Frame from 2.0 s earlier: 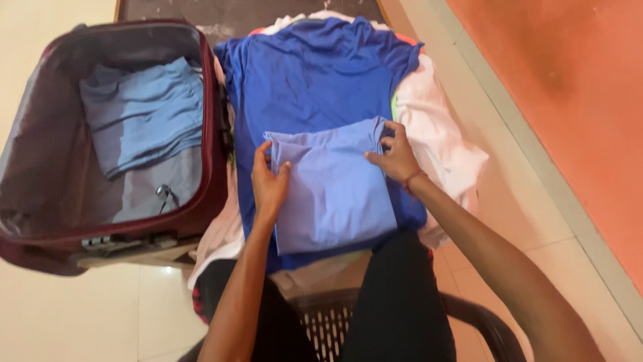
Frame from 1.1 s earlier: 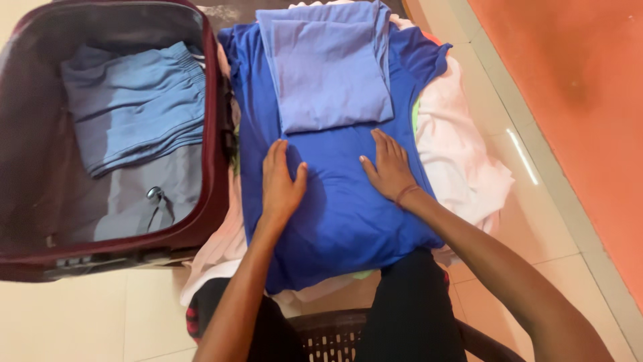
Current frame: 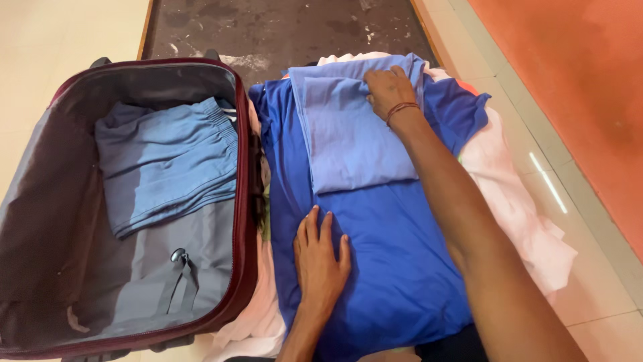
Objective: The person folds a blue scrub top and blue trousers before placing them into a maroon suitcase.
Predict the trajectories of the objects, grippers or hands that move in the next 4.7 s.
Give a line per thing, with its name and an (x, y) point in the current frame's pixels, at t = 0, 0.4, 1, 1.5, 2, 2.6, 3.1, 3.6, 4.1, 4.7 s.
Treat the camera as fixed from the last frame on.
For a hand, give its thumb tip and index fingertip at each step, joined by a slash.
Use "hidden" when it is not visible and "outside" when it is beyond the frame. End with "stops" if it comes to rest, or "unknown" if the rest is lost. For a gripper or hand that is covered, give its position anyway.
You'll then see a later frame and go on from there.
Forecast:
light blue scrub trousers: (357, 129) (358, 130) (376, 196) (383, 195) (379, 196) (376, 196) (383, 220) (375, 215) (372, 211) (370, 207)
left hand: (343, 238)/(327, 214) (346, 234)/(329, 212) (348, 263)/(337, 255) (343, 284)/(336, 276) (351, 293)/(342, 285) (349, 328)/(350, 324) outside outside/(374, 361) outside/(369, 352) outside/(369, 342)
right hand: (369, 98)/(369, 83) (395, 135)/(389, 126) (440, 303)/(433, 296) (430, 317)/(426, 307) (417, 308)/(418, 286) (421, 278)/(425, 238) outside/(451, 348) outside/(435, 361) outside/(431, 353) outside/(426, 349)

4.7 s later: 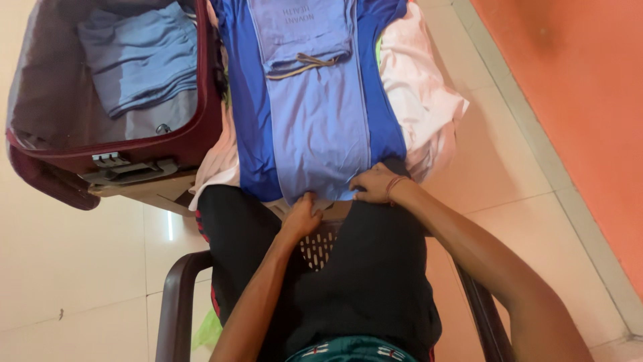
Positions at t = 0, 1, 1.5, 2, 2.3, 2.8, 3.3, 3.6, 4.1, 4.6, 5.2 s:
light blue scrub trousers: (313, 99) (314, 103) (312, 101) (312, 103) (314, 110) (317, 117) (317, 114) (317, 114) (317, 114) (317, 114) (313, 102)
royal blue T-shirt: (253, 121) (253, 121) (253, 121) (253, 121) (253, 121) (253, 121) (253, 121) (244, 111) (243, 125) (251, 149) (251, 149)
left hand: (320, 212)/(313, 195) (292, 178)/(278, 176) (288, 180)/(284, 183) (288, 191)/(283, 192) (292, 200)/(292, 199) (305, 187)/(303, 183) (262, 10)/(258, 13) outside outside outside outside
right hand: (356, 199)/(352, 190) (357, 158)/(375, 141) (363, 158)/(371, 157) (368, 178)/(377, 174) (367, 189)/(379, 183) (364, 191)/(381, 191) (340, 54)/(348, 52) outside outside outside outside

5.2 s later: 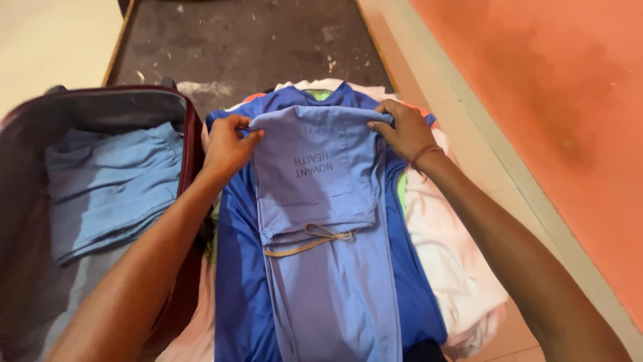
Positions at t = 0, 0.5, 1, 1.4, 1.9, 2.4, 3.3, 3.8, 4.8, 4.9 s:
light blue scrub trousers: (323, 229) (339, 241) (361, 266) (323, 246) (311, 264) (268, 279) outside (252, 324) (269, 284) (267, 291)
left hand: (262, 132)/(253, 128) (234, 194)/(230, 186) (231, 191)/(220, 177) (228, 166)/(217, 157) (149, 211)/(137, 192) (100, 195)/(95, 182) unknown
right hand: (370, 126)/(377, 121) (481, 185)/(475, 161) (510, 109)/(491, 101) (399, 127)/(403, 114) (439, 154)/(440, 129) (374, 164)/(373, 139) outside (430, 157)/(451, 140) (344, 135)/(349, 122) (331, 189)/(333, 178)

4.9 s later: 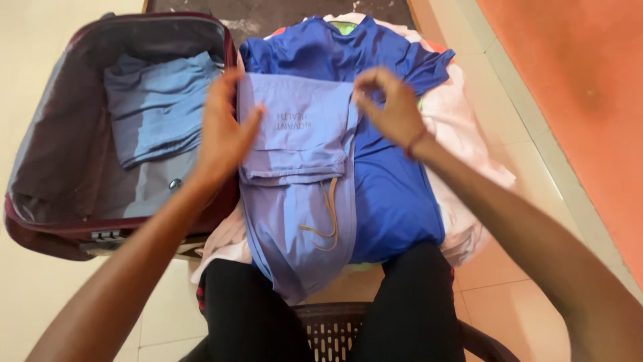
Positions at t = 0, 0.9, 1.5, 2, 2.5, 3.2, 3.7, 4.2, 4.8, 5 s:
light blue scrub trousers: (297, 181) (293, 169) (298, 147) (309, 150) (311, 174) (313, 172) (313, 175) (309, 170) stops
left hand: (259, 111)/(241, 77) (321, 240)/(314, 209) (316, 242)/(306, 211) (267, 246)/(243, 230) (263, 239)/(253, 239) (252, 262)/(232, 251) (248, 275)/(244, 273) (250, 248)/(246, 253) (261, 244)/(247, 244) (265, 242)/(252, 243)
right hand: (357, 97)/(359, 87) (305, 153)/(293, 146) (299, 173)/(297, 152) (342, 221)/(363, 197) (331, 249)/(332, 246) (354, 281)/(355, 266) (366, 297)/(371, 289) (354, 278)/(377, 284) (329, 278)/(325, 266) (331, 283)/(326, 273)

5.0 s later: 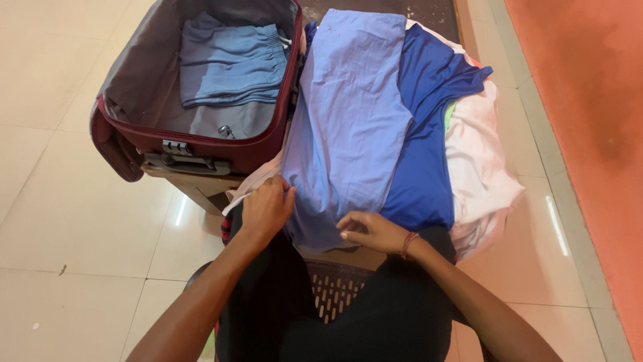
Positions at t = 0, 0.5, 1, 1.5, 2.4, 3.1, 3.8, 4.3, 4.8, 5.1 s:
left hand: (294, 189)/(282, 188) (291, 193)/(278, 186) (287, 190)/(275, 185) (283, 186)/(277, 187) (280, 183)/(277, 179) (283, 185)/(278, 186) (317, 200)/(312, 193) (318, 198)/(312, 193) (341, 193)/(339, 196) (348, 194)/(348, 195)
right hand: (343, 235)/(338, 229) (345, 239)/(341, 232) (346, 242)/(343, 236) (347, 245)/(345, 238) (349, 244)/(347, 238) (352, 252)/(350, 243) (335, 188)/(335, 176) (322, 151)/(320, 115) (338, 115)/(332, 105) (341, 91)/(339, 84)

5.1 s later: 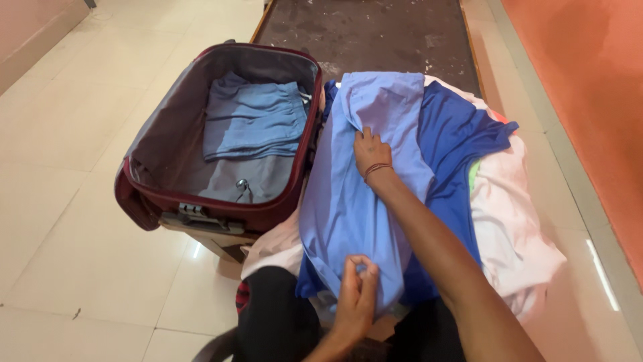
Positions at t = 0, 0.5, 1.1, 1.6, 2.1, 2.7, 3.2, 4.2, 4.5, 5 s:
light blue scrub trousers: (362, 191) (363, 193) (384, 195) (404, 186) (409, 188) (416, 190) (414, 195) (407, 194) stops
left hand: (374, 269)/(374, 269) (396, 280)/(390, 280) (441, 303)/(433, 299) (467, 316)/(460, 309) (461, 323)/(456, 314) (440, 319)/(438, 306) (438, 299)/(434, 295) (403, 315)/(423, 294) (393, 333)/(408, 313) (389, 333)/(386, 327)
right hand: (364, 148)/(362, 142) (364, 125)/(364, 121) (405, 89)/(404, 82) (468, 80)/(467, 68) (489, 113)/(508, 104) (493, 207)/(511, 181) (461, 324)/(483, 289) (462, 299)/(463, 294) (472, 318)/(465, 301) (455, 331)/(456, 314)

